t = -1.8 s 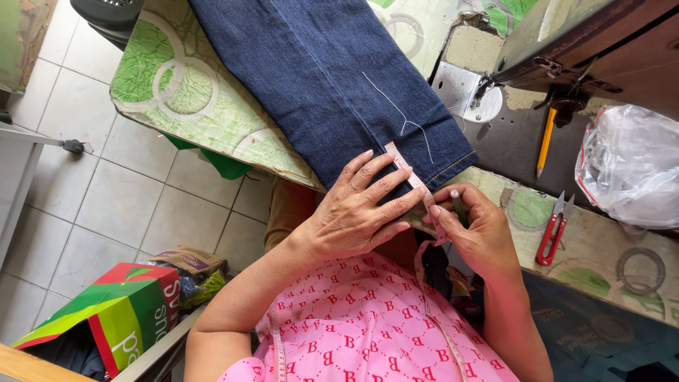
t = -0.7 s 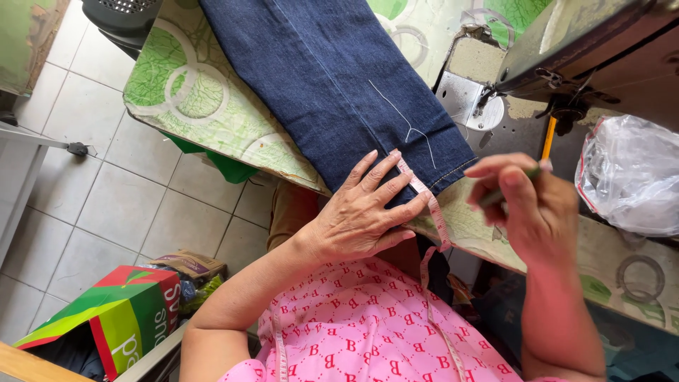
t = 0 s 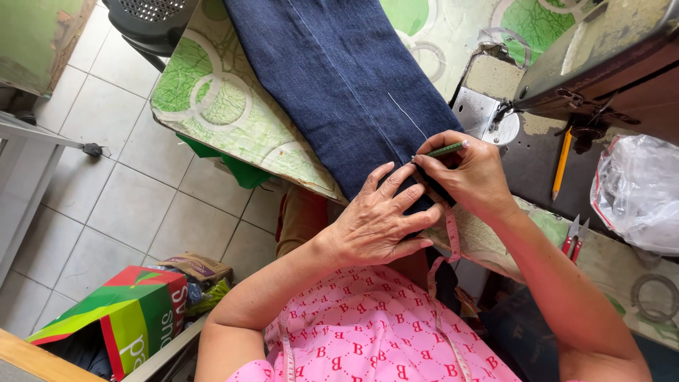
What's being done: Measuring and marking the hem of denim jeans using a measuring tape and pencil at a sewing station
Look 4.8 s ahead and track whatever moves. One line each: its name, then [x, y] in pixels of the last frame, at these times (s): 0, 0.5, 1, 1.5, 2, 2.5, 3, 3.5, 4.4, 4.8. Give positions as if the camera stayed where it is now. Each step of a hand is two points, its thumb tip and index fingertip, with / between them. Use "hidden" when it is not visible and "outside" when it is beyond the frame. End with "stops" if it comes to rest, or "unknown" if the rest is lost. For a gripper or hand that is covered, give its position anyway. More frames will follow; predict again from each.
dark blue denim jeans: [343, 90] [343, 90] [343, 90] [343, 90] [314, 23] outside outside outside outside outside
pink measuring tape: [450, 218] [469, 239] [458, 242] [316, 37] outside [523, 155] [245, 314] stops
green pencil: [441, 152] [440, 152] [495, 160] [518, 165] stops
left hand: [435, 244]/[442, 212] [437, 243]/[440, 213] [432, 254]/[442, 208] [405, 238]/[415, 195] [346, 101]/[350, 77] [367, 94]/[411, 53] [377, 81]/[408, 50] [405, 52]/[414, 43] [406, 73]/[413, 69] [497, 145]/[511, 129]
right hand: [417, 162]/[420, 155] [420, 156]/[421, 153] [488, 188]/[504, 166] [452, 194]/[459, 164] [419, 181]/[424, 153] [453, 244]/[446, 235] [392, 206]/[421, 227] [403, 207]/[445, 217] [399, 219]/[405, 235] [405, 220]/[411, 235]

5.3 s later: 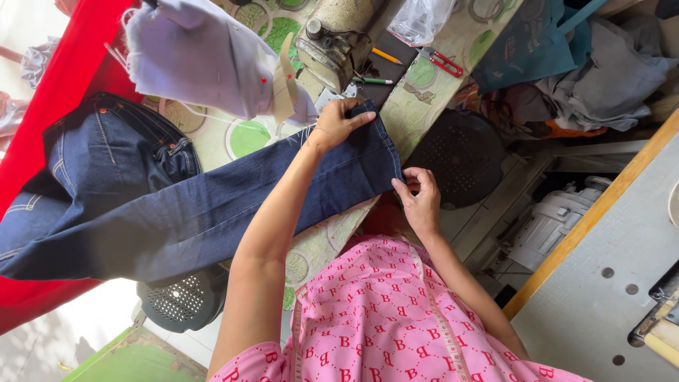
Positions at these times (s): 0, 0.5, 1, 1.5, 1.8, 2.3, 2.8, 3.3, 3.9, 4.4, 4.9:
dark blue denim jeans: [196, 207] [198, 207] [197, 206] [179, 216] [153, 243] [124, 281] [121, 288] [194, 262] [220, 245] [263, 234] [258, 232]
left hand: [376, 114]/[371, 107] [360, 117]/[364, 110] [375, 123]/[371, 114] [312, 179]/[313, 171] [271, 216]/[262, 212] [263, 228]/[240, 222] [298, 226]/[285, 200] [234, 221]/[230, 218] [245, 198]/[230, 202] [241, 201]/[228, 206] [303, 184]/[293, 172]
right hand: [394, 178]/[406, 171] [383, 184]/[382, 181] [393, 183]/[401, 182] [381, 213]/[387, 203] [365, 225]/[366, 213] [365, 225]/[376, 204] [333, 215]/[349, 197] [368, 167]/[383, 167] [331, 157]/[348, 154] [334, 160]/[352, 155] [338, 158]/[352, 154]

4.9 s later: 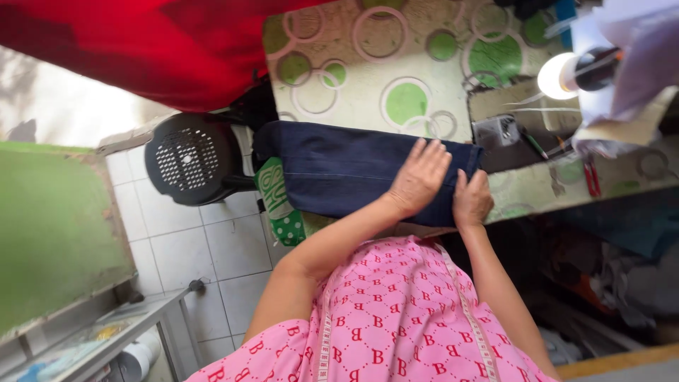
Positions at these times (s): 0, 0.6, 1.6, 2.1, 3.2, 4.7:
dark blue denim jeans: [361, 173] [374, 170] [383, 169] [383, 169] [393, 173] [370, 170]
left hand: [443, 169]/[447, 154] [386, 186]/[372, 149] [431, 193]/[438, 152] [436, 195]/[448, 161] [470, 198]/[485, 167] [475, 201]/[479, 151]
right hand: [460, 172]/[473, 178] [460, 168]/[474, 174] [432, 161]/[454, 140] [433, 217]/[445, 193] [479, 219]/[482, 221] [456, 286]/[449, 274]

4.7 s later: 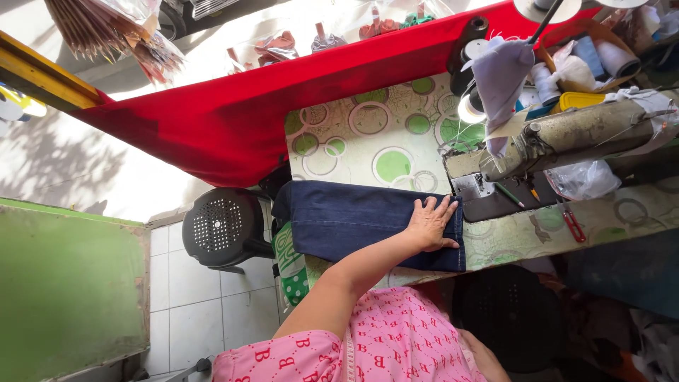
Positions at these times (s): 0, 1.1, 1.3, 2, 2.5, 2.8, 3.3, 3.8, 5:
pink measuring tape: hidden [548, 337] [545, 299] [502, 257] [507, 241] [499, 237] [503, 237] [505, 232] [502, 231]
left hand: [459, 246]/[456, 202] [457, 246]/[453, 203] [457, 248]/[453, 205] [453, 249]/[452, 211] [452, 251]/[452, 217] [452, 251]/[452, 214] [451, 250]/[452, 214] [451, 251]/[448, 211] [452, 251]/[451, 207]
right hand: [457, 340]/[452, 330] [542, 298]/[545, 288] [533, 273]/[538, 262] [478, 217]/[475, 213] [468, 209]/[467, 209] stops

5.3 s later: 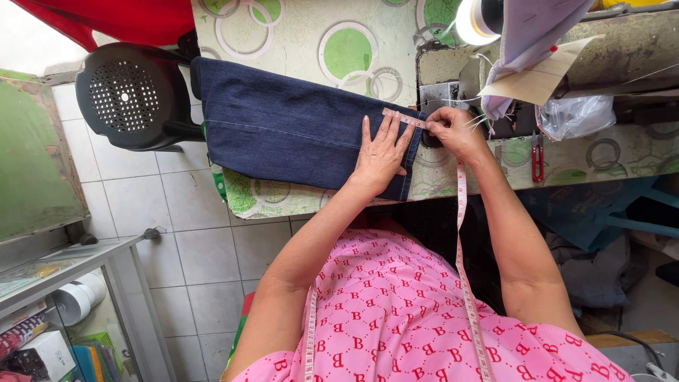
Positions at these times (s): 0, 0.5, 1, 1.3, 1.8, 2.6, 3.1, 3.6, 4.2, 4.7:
pink measuring tape: [460, 175] [463, 180] [459, 169] [458, 166] [460, 202] [448, 203] [450, 184] [453, 188] [457, 202] [450, 204]
green pencil: [487, 123] [487, 123] [483, 123] [486, 151] [419, 109] [412, 116] [451, 135] [449, 138] [443, 150] [439, 154]
left hand: [401, 176]/[413, 123] [407, 177]/[414, 124] [408, 177]/[414, 125] [409, 177]/[414, 125] [407, 177]/[412, 126] [407, 177]/[411, 128] [407, 177]/[413, 126] [409, 177]/[413, 139] [413, 172]/[413, 152] [412, 171]/[411, 157]
right hand: [428, 125]/[425, 124] [442, 122]/[443, 118] [485, 136]/[490, 125] [479, 152]/[484, 144] [407, 111]/[407, 105] [401, 111]/[402, 108] [431, 129]/[437, 121] [436, 131]/[433, 129] [427, 147]/[422, 144] [425, 150]/[425, 149]

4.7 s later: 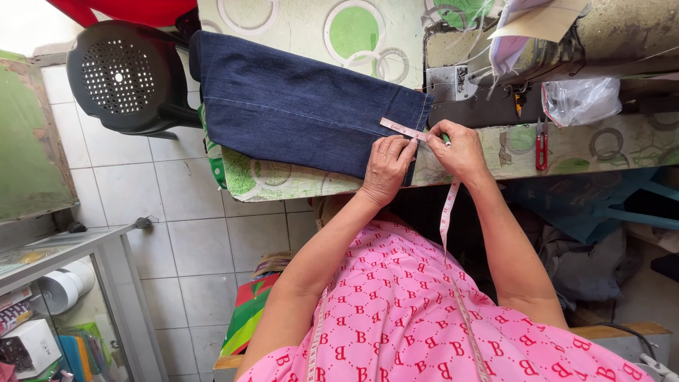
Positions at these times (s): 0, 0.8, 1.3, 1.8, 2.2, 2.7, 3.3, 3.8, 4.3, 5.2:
pink measuring tape: [453, 191] [454, 191] [453, 191] [427, 188] [421, 198] [419, 197] [423, 193] [442, 196] [453, 202] [463, 216]
green pencil: [445, 138] [445, 137] [444, 136] [451, 127] [419, 122] [415, 125] [446, 145] [447, 148] [440, 156] [437, 157]
left hand: [416, 156]/[416, 142] [416, 155]/[416, 142] [415, 154]/[416, 142] [413, 156]/[415, 142] [412, 155]/[416, 140] [412, 154]/[414, 144] [415, 156]/[415, 141] [415, 167]/[415, 142] [407, 173]/[411, 157] [409, 176]/[409, 162]
right hand: [429, 136]/[429, 135] [430, 135]/[431, 135] [429, 135]/[429, 134] [432, 113]/[426, 106] [403, 120]/[403, 114] [402, 123]/[400, 119] [427, 138]/[426, 135] [429, 144]/[430, 145] [422, 156]/[419, 153] [421, 155]/[421, 152]

